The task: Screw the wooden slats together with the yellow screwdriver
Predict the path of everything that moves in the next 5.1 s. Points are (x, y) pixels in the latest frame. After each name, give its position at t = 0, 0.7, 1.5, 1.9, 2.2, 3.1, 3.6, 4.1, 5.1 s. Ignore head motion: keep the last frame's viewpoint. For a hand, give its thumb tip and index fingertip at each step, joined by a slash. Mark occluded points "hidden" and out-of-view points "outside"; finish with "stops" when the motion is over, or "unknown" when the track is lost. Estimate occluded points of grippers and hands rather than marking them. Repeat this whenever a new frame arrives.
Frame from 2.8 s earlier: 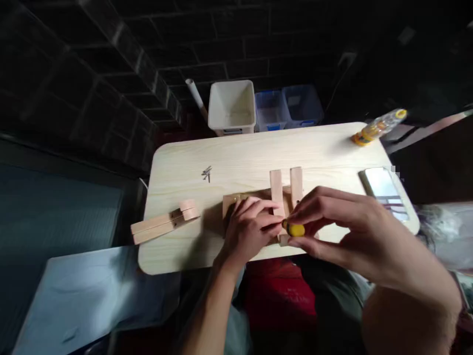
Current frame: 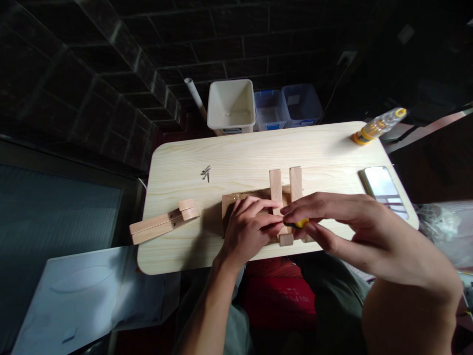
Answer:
right hand: (308, 237)/(286, 226) (307, 239)/(282, 226) (306, 236)/(285, 227) (303, 236)/(285, 226) (302, 237)/(283, 227) (301, 242)/(288, 236) (299, 243)/(289, 236) (298, 244)/(290, 234) (305, 234)/(283, 226)

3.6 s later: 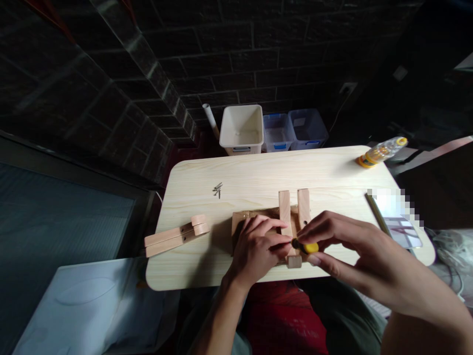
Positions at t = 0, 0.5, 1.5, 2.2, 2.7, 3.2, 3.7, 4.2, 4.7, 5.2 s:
right hand: (310, 264)/(301, 257) (309, 265)/(301, 255) (316, 256)/(295, 247) (313, 260)/(298, 251) (312, 261)/(298, 254) (310, 263)/(301, 256) (309, 264)/(299, 254) (313, 258)/(293, 252) (321, 254)/(298, 248) (316, 255)/(297, 245)

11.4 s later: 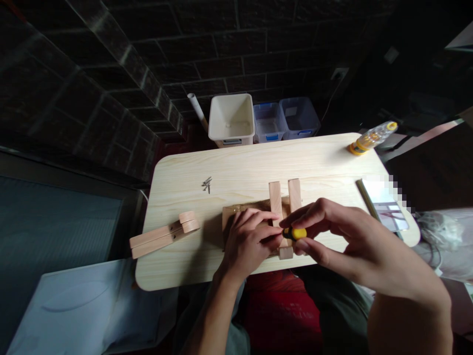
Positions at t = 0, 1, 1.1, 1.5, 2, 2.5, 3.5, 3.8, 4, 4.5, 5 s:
yellow and black screwdriver: (296, 233) (294, 234) (294, 234) (295, 235) (293, 239) stops
right hand: (301, 252)/(295, 242) (306, 242)/(284, 242) (306, 242)/(281, 238) (306, 243)/(281, 240) (301, 250)/(284, 248) (294, 255)/(280, 252) (292, 257)/(285, 246) (288, 256)/(276, 244) (294, 253)/(273, 248) (296, 245)/(281, 245) (295, 252)/(280, 248)

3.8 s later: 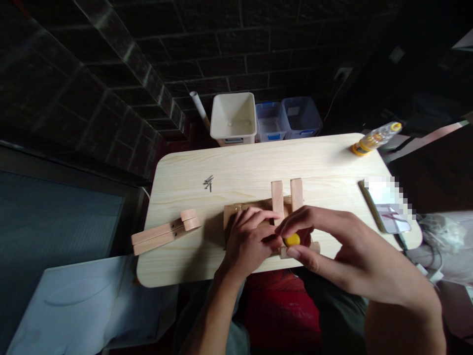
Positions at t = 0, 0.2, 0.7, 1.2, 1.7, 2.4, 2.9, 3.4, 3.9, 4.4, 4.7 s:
yellow and black screwdriver: (291, 239) (292, 238) (294, 236) (293, 238) (297, 242) (296, 245) (303, 243) (304, 239) (301, 245) (303, 237) (305, 235)
left hand: (274, 231)/(279, 237) (277, 234)/(278, 236) (280, 236)/(282, 232) (281, 233)/(279, 238) (277, 232)/(282, 236) (280, 235)/(283, 236) (283, 236)/(284, 239) (285, 236)/(283, 238) (282, 235)/(285, 236) (282, 236)/(285, 234) (287, 238)/(285, 232)
right hand: (291, 256)/(279, 244) (296, 253)/(276, 248) (299, 245)/(284, 245) (298, 251)/(282, 247) (298, 256)/(284, 251) (304, 263)/(286, 251) (310, 254)/(285, 242) (311, 252)/(297, 245) (303, 265)/(290, 256) (306, 254)/(290, 239) (309, 252)/(293, 230)

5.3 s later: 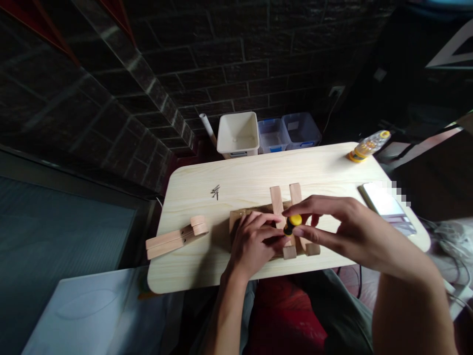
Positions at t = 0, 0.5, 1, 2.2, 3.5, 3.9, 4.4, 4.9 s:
yellow and black screwdriver: (293, 223) (298, 230) (292, 232) (311, 242) (295, 225) stops
right hand: (297, 233)/(282, 219) (302, 243)/(286, 225) (297, 245)/(281, 228) (316, 259)/(293, 245) (295, 239)/(281, 226) (298, 235)/(286, 221) (299, 237)/(286, 225) (298, 237)/(291, 233)

